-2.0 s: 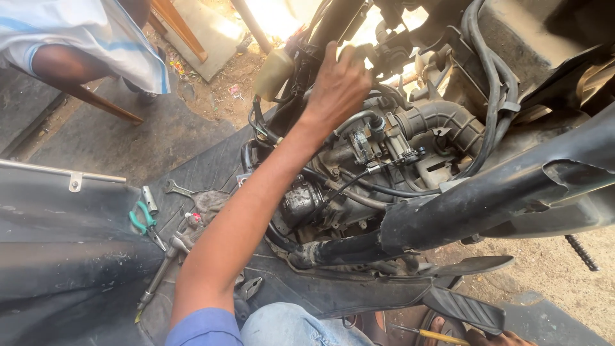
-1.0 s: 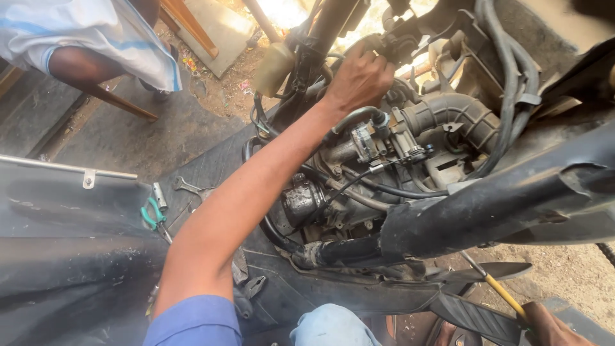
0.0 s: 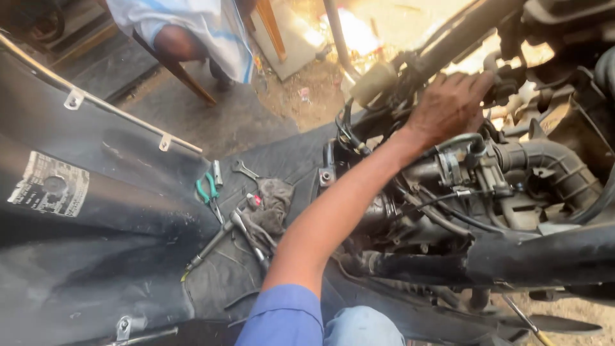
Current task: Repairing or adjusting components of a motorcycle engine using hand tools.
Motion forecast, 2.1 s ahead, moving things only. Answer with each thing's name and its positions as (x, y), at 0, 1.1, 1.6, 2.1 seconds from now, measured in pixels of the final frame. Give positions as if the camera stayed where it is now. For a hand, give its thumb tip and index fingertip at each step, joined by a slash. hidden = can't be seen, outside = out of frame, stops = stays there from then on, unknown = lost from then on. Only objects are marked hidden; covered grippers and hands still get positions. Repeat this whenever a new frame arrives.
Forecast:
left hand: (469, 112)/(476, 86) (454, 97)/(451, 69) (462, 102)/(458, 102) (499, 116)/(478, 88)

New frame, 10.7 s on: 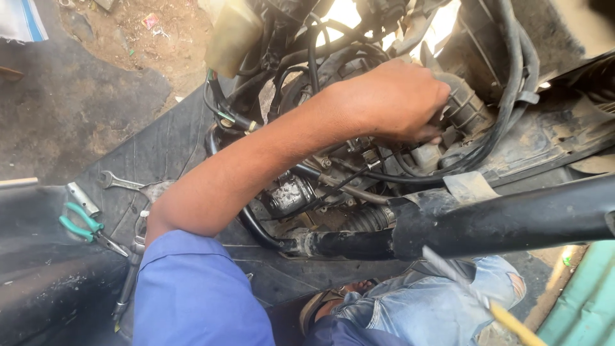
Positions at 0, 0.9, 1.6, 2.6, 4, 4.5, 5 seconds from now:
left hand: (437, 134)/(420, 111) (436, 88)/(449, 85) (399, 39)/(407, 23) (408, 40)/(409, 30) (457, 70)/(429, 112) (457, 71)/(473, 64) (464, 70)/(462, 80)

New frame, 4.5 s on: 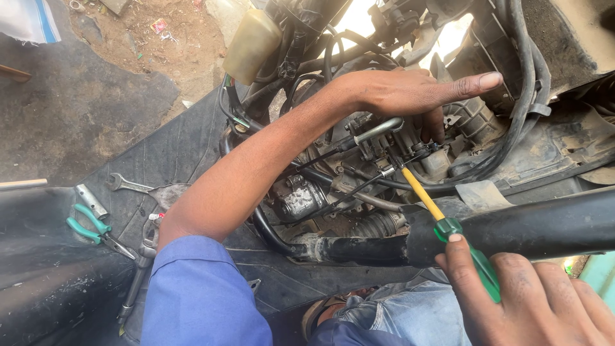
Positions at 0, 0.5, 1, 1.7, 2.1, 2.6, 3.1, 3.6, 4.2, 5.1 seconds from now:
left hand: (481, 92)/(490, 84) (488, 91)/(477, 98) (482, 92)/(472, 97) (478, 95)/(434, 134) (481, 94)/(438, 130) (477, 98)/(433, 134) stops
right hand: (455, 281)/(460, 247) (472, 284)/(452, 250) (471, 289)/(450, 253) (454, 276)/(460, 248) (466, 281)/(458, 256) (458, 275)/(471, 259) (474, 286)/(467, 266) (475, 281)/(469, 265) (472, 277)/(472, 265) (471, 277)/(471, 264)

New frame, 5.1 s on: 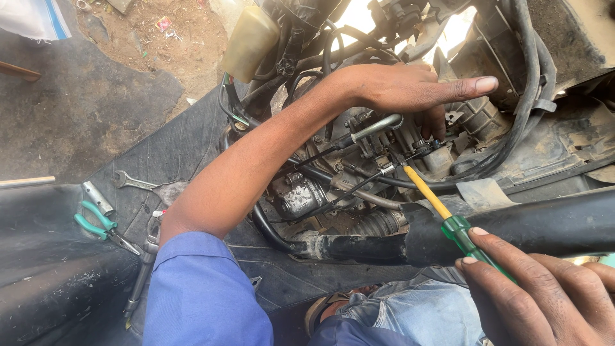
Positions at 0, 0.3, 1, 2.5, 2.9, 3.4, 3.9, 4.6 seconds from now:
right hand: (475, 278)/(474, 265) (475, 276)/(474, 264) (475, 277)/(475, 262) (475, 291)/(464, 275) (477, 287)/(465, 277) (479, 289)/(469, 277) (483, 292)/(472, 275) (482, 278)/(475, 271)

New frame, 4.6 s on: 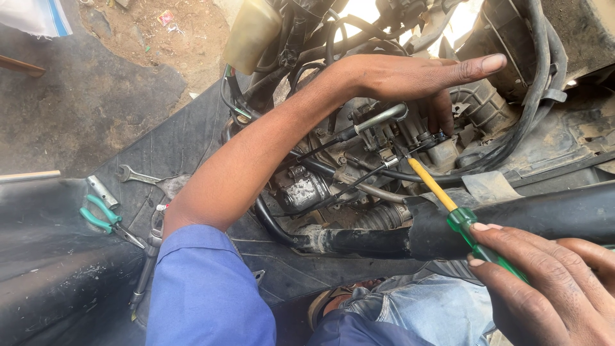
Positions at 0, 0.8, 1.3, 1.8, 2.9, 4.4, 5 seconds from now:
left hand: (484, 74)/(459, 110) (485, 74)/(448, 121) (485, 76)/(449, 118) (486, 78)/(445, 122) (485, 77)/(458, 108) (486, 77)/(444, 125) (486, 76)/(444, 125)
right hand: (488, 271)/(480, 263) (486, 269)/(478, 260) (484, 268)/(477, 258) (486, 269)/(478, 259) (467, 265)/(485, 247) (475, 262)/(488, 245) (472, 262)/(487, 245)

